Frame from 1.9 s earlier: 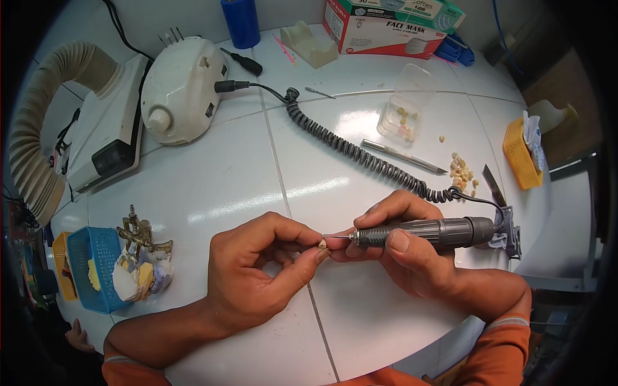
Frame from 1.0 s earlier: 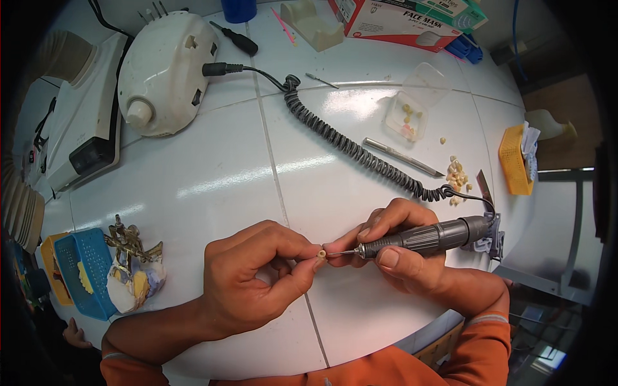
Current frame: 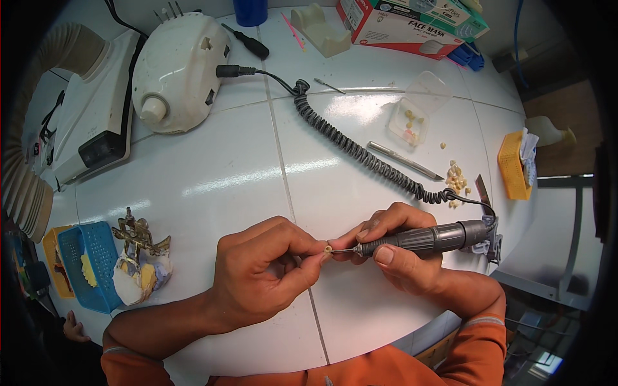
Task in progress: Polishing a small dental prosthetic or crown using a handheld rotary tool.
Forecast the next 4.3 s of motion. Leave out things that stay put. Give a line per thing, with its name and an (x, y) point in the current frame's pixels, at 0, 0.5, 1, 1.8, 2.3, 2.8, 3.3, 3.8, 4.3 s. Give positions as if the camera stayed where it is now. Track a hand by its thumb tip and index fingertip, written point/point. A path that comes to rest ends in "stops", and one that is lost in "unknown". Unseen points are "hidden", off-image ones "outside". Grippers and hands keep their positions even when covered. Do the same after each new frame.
right hand: (377, 252)/(366, 239) (375, 253)/(367, 235) (376, 253)/(365, 236) (376, 252)/(366, 234) (375, 251)/(366, 236) (384, 249)/(371, 228) (385, 244)/(369, 226) (386, 245)/(368, 225) (383, 249)/(368, 234)

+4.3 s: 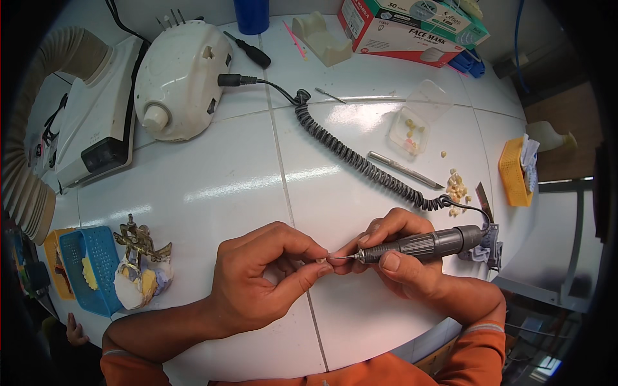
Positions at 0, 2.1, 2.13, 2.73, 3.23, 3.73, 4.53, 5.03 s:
gray corded rotary handpiece: (422, 246) (420, 256) (419, 256) (419, 256) stops
small ivory dental crown: (323, 261) (325, 268) (325, 268) (326, 269) (325, 269) (325, 271) (325, 273) (327, 277)
left hand: (315, 271)/(313, 256) (321, 275)/(316, 268) (320, 275)/(315, 268) (325, 276)/(318, 270) (327, 275)/(318, 270) unknown
right hand: (383, 258)/(368, 243) (370, 273)/(360, 256) (370, 273)/(360, 256) (372, 274)/(362, 257) (370, 275)/(361, 258) (370, 275)/(361, 257) (370, 281)/(359, 262) (372, 287)/(364, 265)

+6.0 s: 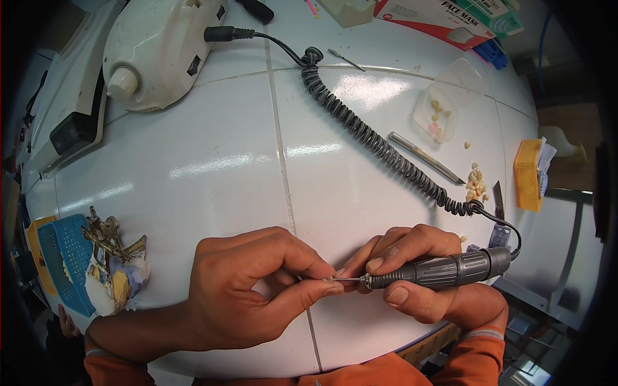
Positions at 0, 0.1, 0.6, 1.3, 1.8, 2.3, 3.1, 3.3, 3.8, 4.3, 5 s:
right hand: (382, 301)/(376, 273) (384, 300)/(377, 273) (390, 298)/(383, 272) (384, 298)/(378, 272) (382, 300)/(376, 272) (384, 299)/(375, 272) (390, 293)/(379, 267) (392, 295)/(384, 265) (381, 296)/(375, 270) (376, 295)/(371, 270) (368, 294)/(368, 270)

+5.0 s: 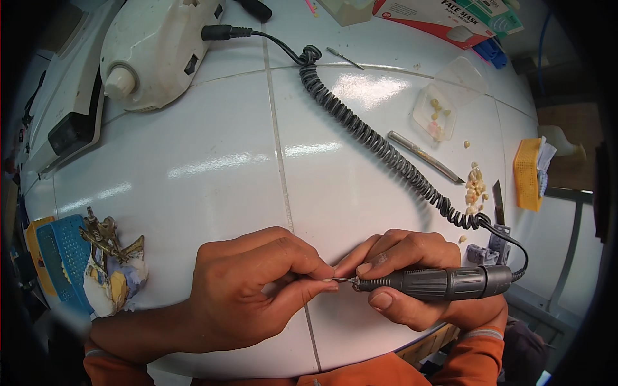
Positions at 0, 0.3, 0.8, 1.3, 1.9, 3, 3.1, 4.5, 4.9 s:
left hand: (325, 286)/(318, 278) (323, 286)/(318, 280) (321, 283)/(317, 272) (312, 275)/(310, 264) (320, 280)/(317, 270) (318, 283)/(316, 282) (318, 283)/(315, 281) unknown
right hand: (367, 295)/(366, 270) (367, 296)/(366, 272) (379, 296)/(373, 271) (372, 301)/(370, 272) (364, 299)/(366, 273) (355, 299)/(361, 281) (357, 299)/(361, 281) stops

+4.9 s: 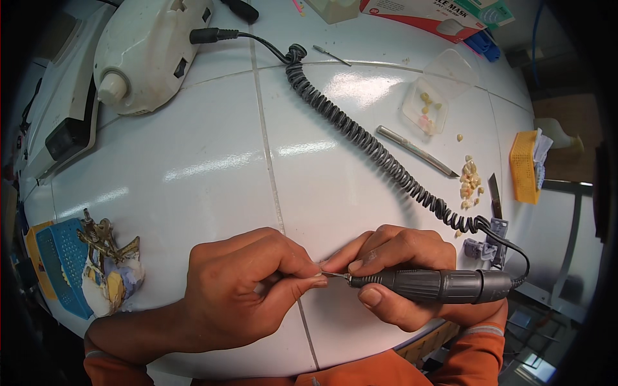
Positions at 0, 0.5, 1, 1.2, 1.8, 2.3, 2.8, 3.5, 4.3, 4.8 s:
right hand: (355, 294)/(358, 276) (368, 293)/(364, 269) (370, 296)/(363, 269) (369, 297)/(364, 272) (366, 294)/(364, 272) (366, 297)/(363, 269) (359, 296)/(357, 266) stops

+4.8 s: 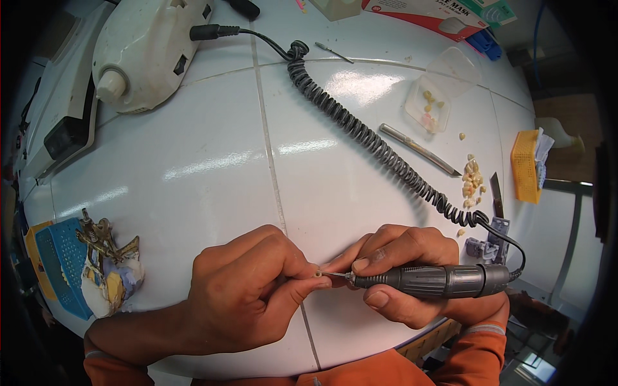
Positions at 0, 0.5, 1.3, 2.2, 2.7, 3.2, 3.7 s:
gray corded rotary handpiece: (431, 282) (432, 281) (431, 282) (431, 283) (436, 274) (435, 274) (441, 267)
left hand: (315, 281)/(301, 280) (316, 280)/(300, 282) (315, 281)/(300, 280) (316, 282)/(301, 282) (322, 284)/(306, 278) (322, 286)/(310, 274) (319, 284)/(311, 273)
right hand: (362, 296)/(363, 270) (363, 293)/(365, 268) (362, 294)/(363, 269) (360, 296)/(361, 273) (377, 291)/(372, 264) (375, 292)/(368, 266) (387, 289)/(378, 261)

